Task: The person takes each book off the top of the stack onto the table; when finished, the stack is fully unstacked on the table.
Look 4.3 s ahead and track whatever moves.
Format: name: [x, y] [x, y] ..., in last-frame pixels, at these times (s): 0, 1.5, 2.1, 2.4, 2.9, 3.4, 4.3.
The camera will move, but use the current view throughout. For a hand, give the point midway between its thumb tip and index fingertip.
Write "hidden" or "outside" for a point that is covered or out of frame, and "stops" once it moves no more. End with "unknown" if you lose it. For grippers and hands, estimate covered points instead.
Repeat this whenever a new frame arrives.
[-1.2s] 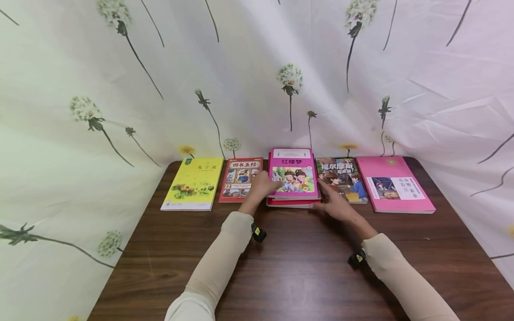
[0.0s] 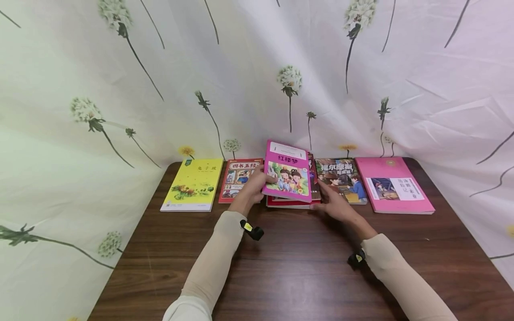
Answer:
magenta Dream of the Red Chamber book (红楼梦): [288, 170] [241, 176] [217, 191] [204, 199] [186, 214] [172, 234] hidden
left hand: [262, 171] [222, 170] [197, 184] [184, 193] [167, 207] [154, 226] unknown

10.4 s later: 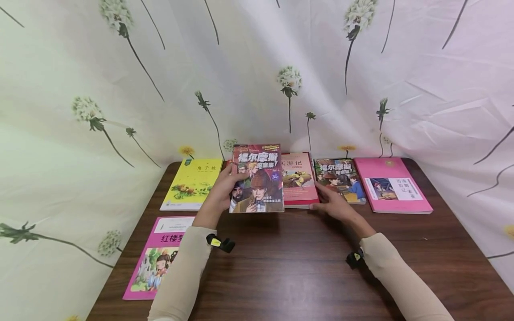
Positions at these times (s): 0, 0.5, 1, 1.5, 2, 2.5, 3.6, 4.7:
dark red Sherlock Holmes book: [257, 178] [245, 194] [234, 215] [232, 234] [231, 242] [232, 249] [240, 247] [240, 247]
left hand: [236, 167] [223, 181] [212, 201] [211, 219] [208, 228] [208, 236] [229, 221] [264, 191]

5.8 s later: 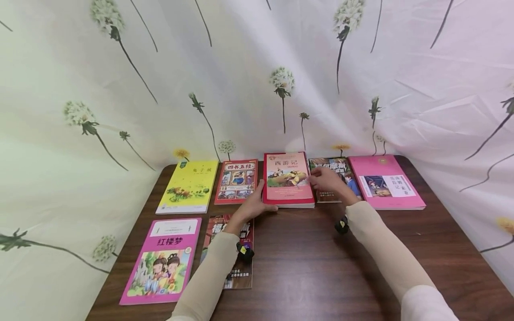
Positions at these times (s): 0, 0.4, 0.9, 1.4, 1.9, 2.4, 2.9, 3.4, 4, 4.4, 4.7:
light pink Journey to the West book (西游记): [288, 176] [288, 176] [291, 175] [296, 176] [307, 174] [308, 173] [310, 186] [312, 201] [303, 234] [297, 246] [294, 250]
right hand: [298, 176] [295, 177] [297, 178] [302, 179] [313, 174] [315, 172] [318, 185] [320, 201] [311, 231] [305, 244] [304, 249]

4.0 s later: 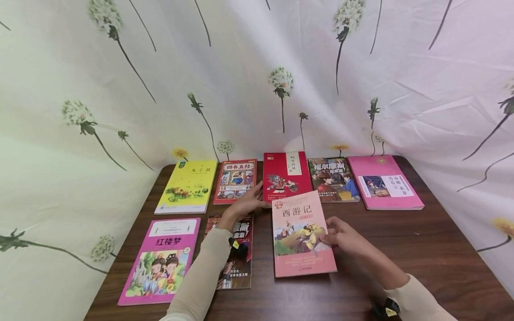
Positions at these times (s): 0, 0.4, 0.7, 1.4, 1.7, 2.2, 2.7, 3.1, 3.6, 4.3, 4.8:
light pink Journey to the West book (西游记): [302, 234] [296, 246] [293, 250] stops
red book with white title strip: [287, 176] [287, 176] [287, 176] [287, 176] [287, 176] [287, 176] [287, 176] [285, 175] [285, 176] [292, 174] [297, 173]
right hand: [310, 232] [304, 244] [303, 249] [301, 244] [301, 243] [302, 208] [298, 174] [295, 174] [295, 178] [301, 177] [301, 175]

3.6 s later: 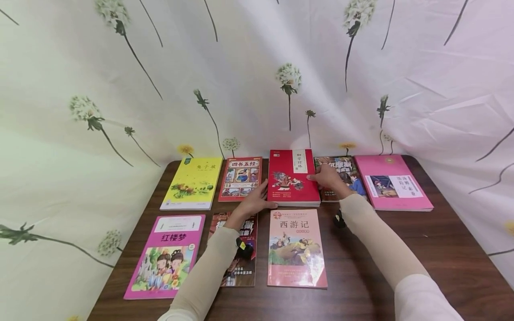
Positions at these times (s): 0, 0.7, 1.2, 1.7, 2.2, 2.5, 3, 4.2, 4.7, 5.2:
red book with white title strip: [293, 176] [300, 175] [301, 174] [316, 172] [331, 173] [339, 172] [355, 178] [366, 219] [368, 237] [366, 250]
right hand: [300, 177] [306, 175] [307, 174] [321, 167] [336, 166] [346, 165] [364, 170] [375, 210] [378, 227] [376, 239]

